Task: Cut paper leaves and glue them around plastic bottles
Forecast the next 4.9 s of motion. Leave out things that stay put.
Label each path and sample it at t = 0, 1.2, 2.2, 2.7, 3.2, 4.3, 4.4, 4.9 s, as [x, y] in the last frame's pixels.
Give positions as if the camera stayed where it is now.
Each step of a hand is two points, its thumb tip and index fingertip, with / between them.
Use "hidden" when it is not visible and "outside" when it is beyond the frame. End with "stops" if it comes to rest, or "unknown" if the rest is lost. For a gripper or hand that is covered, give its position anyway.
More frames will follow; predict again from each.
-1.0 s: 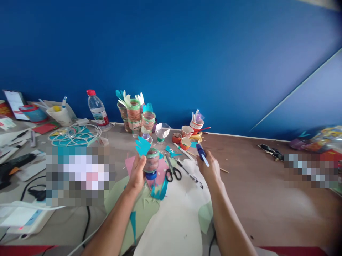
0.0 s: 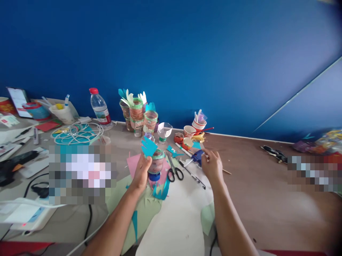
cut clear plastic bottle top with blue cap: [156, 164] [164, 168] [165, 169] [167, 171] [166, 172] [169, 174] stops
teal paper leaf cutout: [149, 147] [180, 160] [177, 160] [175, 160] [174, 161] stops
left hand: [150, 156]/[152, 149] [163, 165]/[164, 154] [163, 166]/[165, 155] [165, 167]/[165, 155] [164, 172]/[162, 152] [165, 168]/[165, 155] [165, 168]/[165, 155] [165, 167]/[167, 155]
right hand: [203, 155]/[201, 151] [183, 164]/[183, 166] [181, 163]/[179, 164] [178, 163]/[177, 165] [178, 165]/[178, 168] [179, 164]/[177, 161] [180, 164]/[177, 161] [186, 159]/[179, 160]

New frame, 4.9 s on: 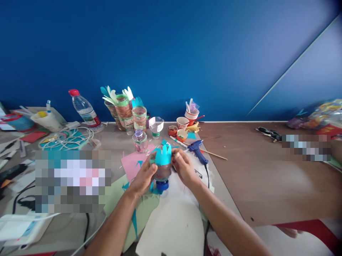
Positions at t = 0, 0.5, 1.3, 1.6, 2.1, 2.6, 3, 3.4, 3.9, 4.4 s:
cut clear plastic bottle top with blue cap: [162, 170] [152, 161] [145, 154] [153, 153] [157, 158] [139, 150] [139, 152] [140, 153] stops
blue hot glue gun: [196, 147] [196, 147] [196, 147] [196, 147] [196, 147] [196, 147] [196, 147] [196, 147] [196, 148] [233, 139]
teal paper leaf cutout: [164, 155] [150, 146] [142, 140] [159, 140] [149, 140] [129, 136] [133, 136] [134, 136] [137, 137] [137, 138]
left hand: [156, 163]/[160, 151] [141, 157]/[156, 151] [139, 157]/[148, 151] [147, 155]/[156, 148] [156, 165]/[163, 152] [131, 155]/[142, 146] [128, 153]/[145, 149] [131, 152]/[145, 149] [134, 154]/[147, 150] [134, 154]/[148, 151]
right hand: [177, 153]/[171, 154] [162, 167]/[161, 158] [175, 156]/[173, 151] [159, 169]/[162, 154] [161, 170]/[156, 158] [167, 163]/[162, 162] [159, 167]/[155, 166] [169, 157]/[165, 153] [197, 156]/[200, 150] [221, 151]/[218, 145]

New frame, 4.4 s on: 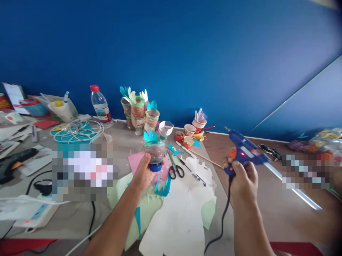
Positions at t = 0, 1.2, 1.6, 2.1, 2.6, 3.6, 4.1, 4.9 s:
blue hot glue gun: [244, 151] [183, 169] [182, 169] [181, 170] [181, 170] [186, 166] [184, 167] [192, 162]
left hand: [148, 152]/[159, 152] [155, 154]/[159, 155] [155, 154]/[160, 155] [155, 153]/[160, 153] [152, 153]/[158, 155] [151, 152]/[161, 153] [149, 152]/[160, 154] [147, 151]/[157, 150]
right hand: [231, 160]/[228, 154] [173, 175]/[173, 177] [173, 174]/[174, 178] [172, 173]/[176, 179] [172, 173]/[176, 178] [176, 170]/[179, 178] [174, 172]/[176, 180] [182, 166]/[180, 169]

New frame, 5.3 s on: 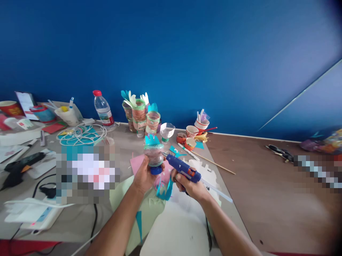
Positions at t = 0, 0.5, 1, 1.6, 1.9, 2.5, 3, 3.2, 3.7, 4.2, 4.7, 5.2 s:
cut clear plastic bottle top with blue cap: [155, 157] [156, 158] [156, 158] [155, 157] [156, 158] [153, 155] [153, 156] [153, 156] [151, 155] [151, 155] [157, 157] [165, 162]
blue hot glue gun: [183, 169] [185, 167] [185, 168] [184, 168] [186, 166] [201, 153] [210, 162] stops
teal paper leaf cutout: [152, 141] [153, 141] [153, 141] [153, 141] [153, 141] [151, 140] [150, 140] [149, 141] [147, 139] [147, 140] [154, 142] [163, 145]
left hand: [148, 154]/[159, 155] [149, 156]/[160, 155] [148, 155]/[160, 156] [148, 154]/[159, 155] [149, 155]/[160, 155] [147, 154]/[157, 152] [146, 154]/[158, 153] [146, 154]/[158, 154] [143, 153]/[155, 153] [143, 153]/[157, 153] [152, 155]/[161, 155] [162, 160]/[168, 162]
right hand: [175, 175]/[174, 179] [178, 170]/[178, 180] [176, 172]/[180, 184] [176, 172]/[180, 185] [180, 171]/[177, 179] [197, 167]/[195, 158] [214, 171]/[211, 166] [215, 170]/[211, 163] [170, 171]/[162, 170] [163, 173]/[164, 175] [179, 160]/[175, 161] [176, 161]/[173, 161]

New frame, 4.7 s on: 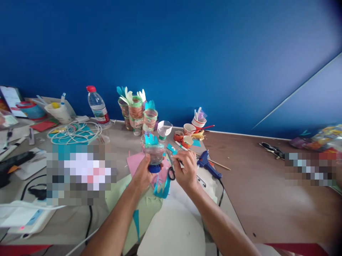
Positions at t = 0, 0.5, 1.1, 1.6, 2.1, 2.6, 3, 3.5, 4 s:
cut clear plastic bottle top with blue cap: [154, 155] [162, 160] [162, 160] [161, 160] [160, 159] [146, 150] [149, 152] [150, 152] [154, 155]
teal paper leaf cutout: [151, 140] [160, 143] [160, 144] [160, 143] [158, 143] [138, 136] [142, 137] [144, 137] [150, 139]
left hand: [149, 153]/[158, 154] [160, 158]/[165, 160] [162, 158]/[166, 156] [161, 158]/[165, 156] [159, 157]/[164, 155] [141, 150]/[150, 150] [144, 151]/[153, 151] [146, 151]/[153, 153] [150, 153]/[157, 153]
right hand: [176, 158]/[172, 159] [174, 159]/[170, 159] [173, 159]/[170, 159] [172, 160]/[167, 160] [177, 160]/[168, 159] [163, 164]/[159, 164] [160, 173]/[157, 174] [159, 173]/[157, 174] [172, 157]/[172, 157]

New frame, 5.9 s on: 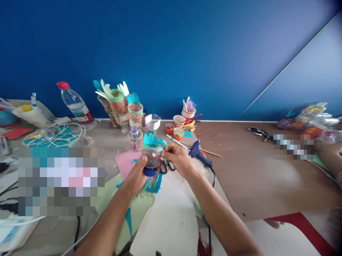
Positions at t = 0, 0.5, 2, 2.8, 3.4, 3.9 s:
cut clear plastic bottle top with blue cap: [152, 158] [143, 153] [133, 149] [133, 154] [144, 155] [148, 154]
teal paper leaf cutout: [150, 140] [140, 137] [126, 133] [131, 134] [144, 137] [147, 138]
left hand: [146, 155]/[157, 156] [136, 151]/[147, 150] [119, 151]/[137, 147] [118, 152]/[140, 149] [134, 154]/[148, 152] [139, 154]/[150, 152]
right hand: [160, 154]/[167, 153] [165, 147]/[166, 148] [154, 164]/[158, 167] [170, 148]/[169, 142] [181, 142]/[180, 143] [179, 144]/[176, 141]

